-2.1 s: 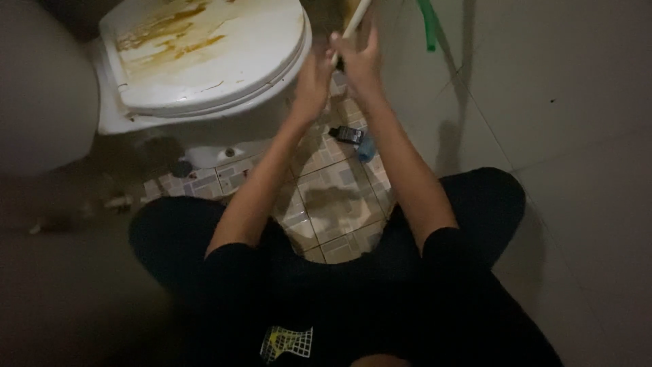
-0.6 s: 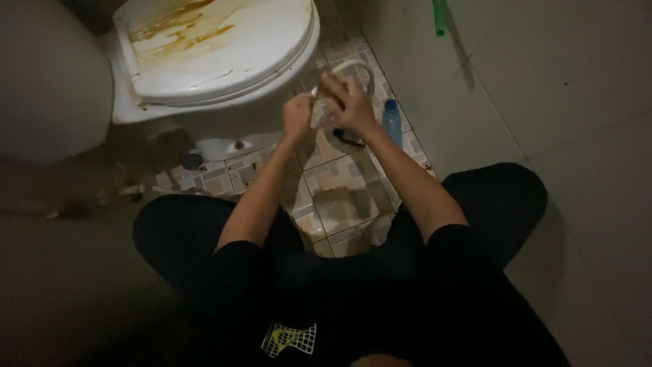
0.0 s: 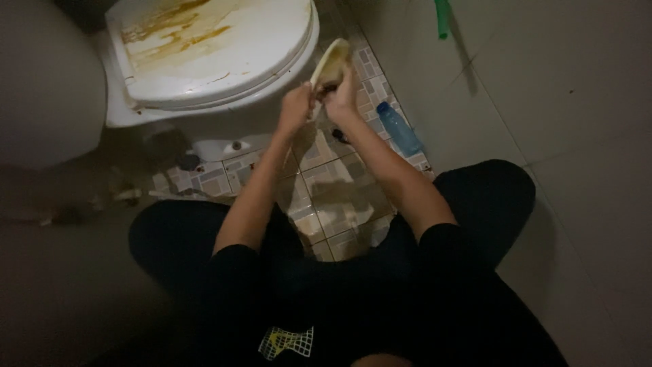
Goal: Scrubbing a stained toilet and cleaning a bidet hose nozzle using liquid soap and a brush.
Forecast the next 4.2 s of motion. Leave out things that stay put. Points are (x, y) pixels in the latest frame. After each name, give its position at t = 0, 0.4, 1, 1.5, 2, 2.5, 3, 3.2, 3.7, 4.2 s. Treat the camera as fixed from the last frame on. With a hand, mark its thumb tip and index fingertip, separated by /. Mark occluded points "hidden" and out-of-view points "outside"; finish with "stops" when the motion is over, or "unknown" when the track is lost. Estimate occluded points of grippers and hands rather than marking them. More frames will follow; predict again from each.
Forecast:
white bidet sprayer with hose: (323, 64) (324, 65) (339, 55) (342, 68) (345, 66) (323, 50) (370, 43) (349, 44) (340, 20) (345, 26)
wooden scrub brush: (336, 63) (334, 66) (347, 62) (366, 32) (360, 23) (346, 62) (393, 14) (368, 27) (357, 37) (361, 8)
left hand: (307, 82)/(314, 101) (311, 87)/(313, 110) (321, 80)/(327, 102) (323, 97)/(327, 107) (335, 115)/(332, 128) (299, 21)/(339, 22) (364, 46)/(368, 63) (345, 37)/(353, 53) (338, 31)/(347, 38) (341, 23)/(350, 22)
right hand: (340, 64)/(328, 67) (342, 60)/(317, 68) (355, 44)/(341, 52) (353, 30)/(350, 38) (344, 35)/(354, 34) (329, 76)/(345, 49) (383, 26)/outside (363, 38)/(368, 5) (363, 37)/(364, 7) (347, 29)/outside

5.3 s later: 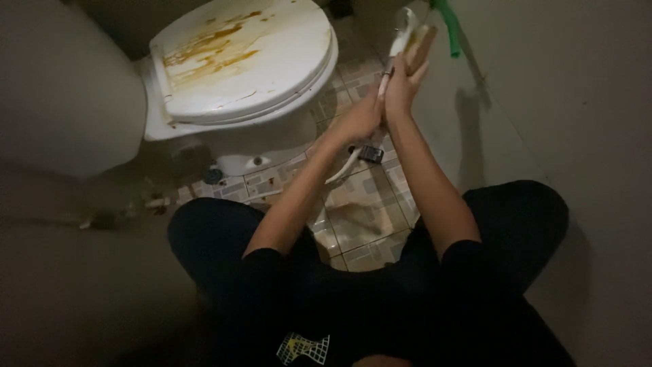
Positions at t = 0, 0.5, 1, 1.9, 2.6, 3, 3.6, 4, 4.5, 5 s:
white bidet sprayer with hose: (392, 59) (367, 72) (355, 100) (330, 123) (322, 137) (316, 146) (312, 142) (313, 144) (300, 140) (300, 138)
wooden scrub brush: (419, 48) (368, 62) (377, 77) (358, 98) (325, 132) (334, 131) (329, 137) (327, 123) (291, 169) (290, 172)
left hand: (382, 95)/(377, 81) (373, 95)/(368, 69) (343, 113)/(344, 118) (317, 141)/(314, 150) (323, 135)/(326, 132) (311, 162)/(308, 162) (303, 153)/(310, 152) (309, 165)/(312, 150) (299, 175)/(300, 171) (285, 164)/(295, 170)
right hand: (398, 54)/(417, 56) (372, 63)/(380, 45) (372, 81)/(384, 60) (350, 103)/(362, 81) (319, 139)/(322, 113) (320, 141)/(328, 119) (313, 146)/(312, 126) (326, 124)/(331, 103) (294, 179)/(289, 158) (292, 176)/(286, 153)

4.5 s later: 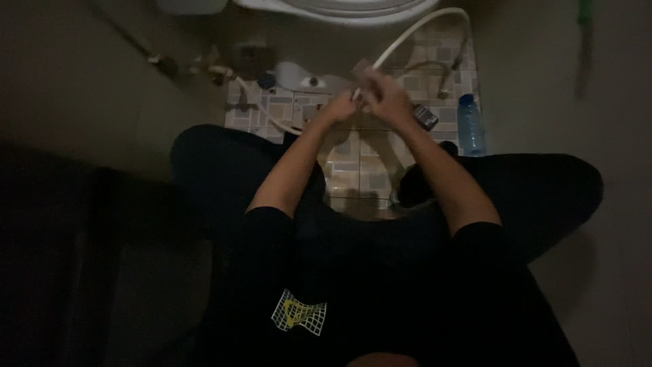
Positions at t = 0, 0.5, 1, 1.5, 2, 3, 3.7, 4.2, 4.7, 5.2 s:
white bidet sprayer with hose: (381, 60) (382, 58) (372, 74) (396, 63) (396, 72) (428, 40) (451, 71) (476, 68) outside (491, 31)
wooden scrub brush: (367, 80) (367, 80) (394, 73) (392, 86) (423, 59) (413, 65) (485, 37) (526, 10) (471, 33) (519, 27)
left hand: (365, 96)/(366, 95) (357, 79)/(362, 92) (364, 67)/(370, 73) (378, 80)/(380, 91) (386, 78)/(390, 83) (414, 53)/(414, 67) (427, 102)/(416, 111) (420, 126)/(423, 121) outside/(467, 5) (475, 38)/(476, 49)
right hand: (365, 92)/(370, 67) (367, 86)/(373, 58) (383, 81)/(388, 53) (391, 93)/(391, 68) (402, 72)/(414, 50) (407, 66)/(423, 48) (494, 34)/(472, 33) (532, 21)/(506, 20) (462, 42)/(478, 26) (504, 32)/(522, 26)

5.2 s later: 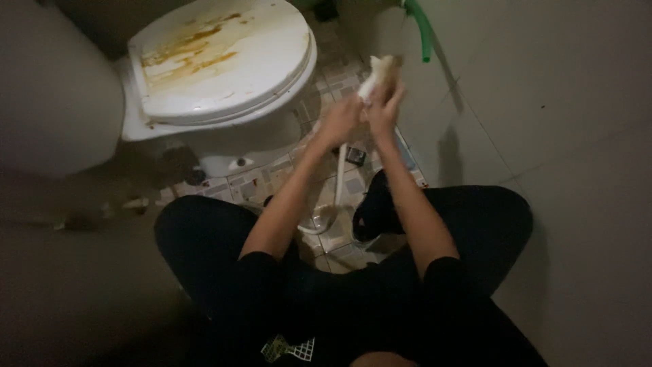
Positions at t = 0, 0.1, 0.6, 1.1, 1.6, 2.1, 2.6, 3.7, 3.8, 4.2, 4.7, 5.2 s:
white bidet sprayer with hose: (369, 87) (375, 92) (376, 96) (386, 73) (350, 69) (372, 62) (376, 50) (376, 71) (376, 71) (396, 67) (420, 76) (415, 77)
wooden scrub brush: (388, 80) (400, 72) (399, 68) (397, 83) (363, 76) (362, 167) (354, 172) stops
left hand: (358, 98)/(365, 102) (369, 106)/(373, 100) (378, 120)/(374, 99) (377, 94)/(376, 76) (342, 86)/(345, 76) (355, 74)/(364, 79) (363, 58)/(360, 73) (373, 49)/(385, 67) (372, 51)/(386, 66) (394, 73)/(395, 69) (414, 70)/(419, 88) (411, 71)/(420, 77)
right hand: (379, 85)/(393, 72) (393, 74)/(404, 67) (400, 67)/(404, 68) (407, 81)/(392, 74) (357, 85)/(370, 60) (368, 146)/(368, 143) (419, 36)/(398, 27) (390, 18)/(379, 26) (373, 32)/(368, 35) (384, 56)/(412, 43) (447, 53)/(436, 48) (428, 62)/(426, 49)

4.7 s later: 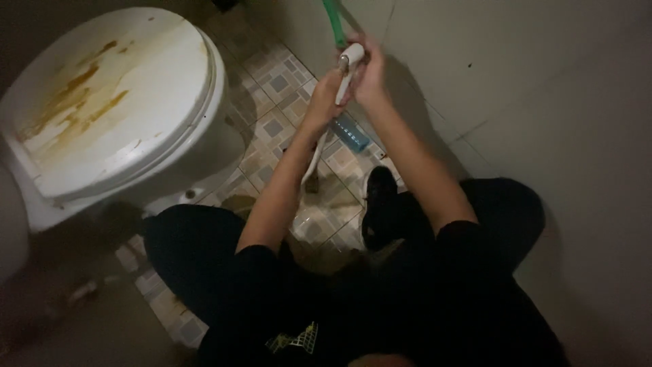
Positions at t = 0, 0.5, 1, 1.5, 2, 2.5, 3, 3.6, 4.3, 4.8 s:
white bidet sprayer with hose: (346, 73) (341, 72) (338, 60) (323, 74) (340, 83) (316, 91) (341, 70) (335, 74) (338, 109) (327, 100)
left hand: (337, 69)/(349, 85) (335, 68)/(347, 69) (345, 90)/(335, 61) (330, 105)/(314, 78) (322, 114)/(319, 101) (301, 71)/(316, 69) (292, 101)/(300, 128) (321, 73)/(327, 94) (349, 130)/(350, 122) (333, 114)/(326, 98)
right hand: (367, 39)/(353, 36) (349, 59)/(343, 44) (345, 39)/(331, 40) (335, 47)/(315, 55) (363, 54)/(336, 70) (323, 75)/(310, 75) (353, 41)/(333, 55) (323, 48)/(317, 50) (328, 57)/(328, 66) (324, 56)/(321, 60)

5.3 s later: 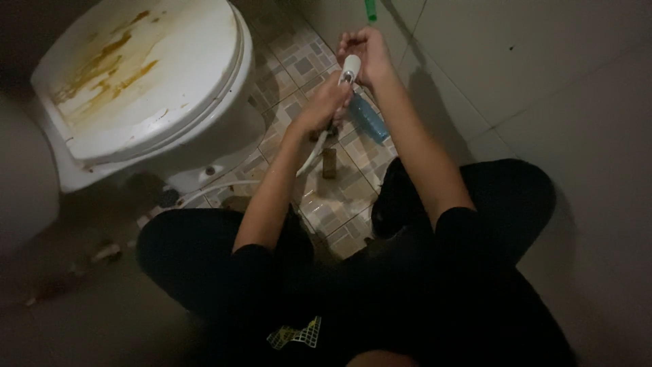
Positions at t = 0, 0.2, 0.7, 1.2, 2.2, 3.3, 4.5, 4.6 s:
white bidet sprayer with hose: (348, 74) (348, 70) (336, 66) (326, 53) (335, 53) (326, 75) (323, 62) (327, 54)
left hand: (348, 85)/(352, 84) (346, 78)/(352, 78) (331, 70)/(344, 71) (322, 60)/(340, 61) (322, 62)/(339, 70) (330, 76)/(339, 78) (326, 75)/(327, 70) (325, 74)/(335, 72)
right hand: (355, 31)/(348, 36) (355, 35)/(352, 38) (357, 34)/(345, 35) (315, 44)/(325, 16) (363, 12)/(346, 12) (316, 63)/(308, 53) (330, 31)/(320, 44) (336, 21)/(324, 33)

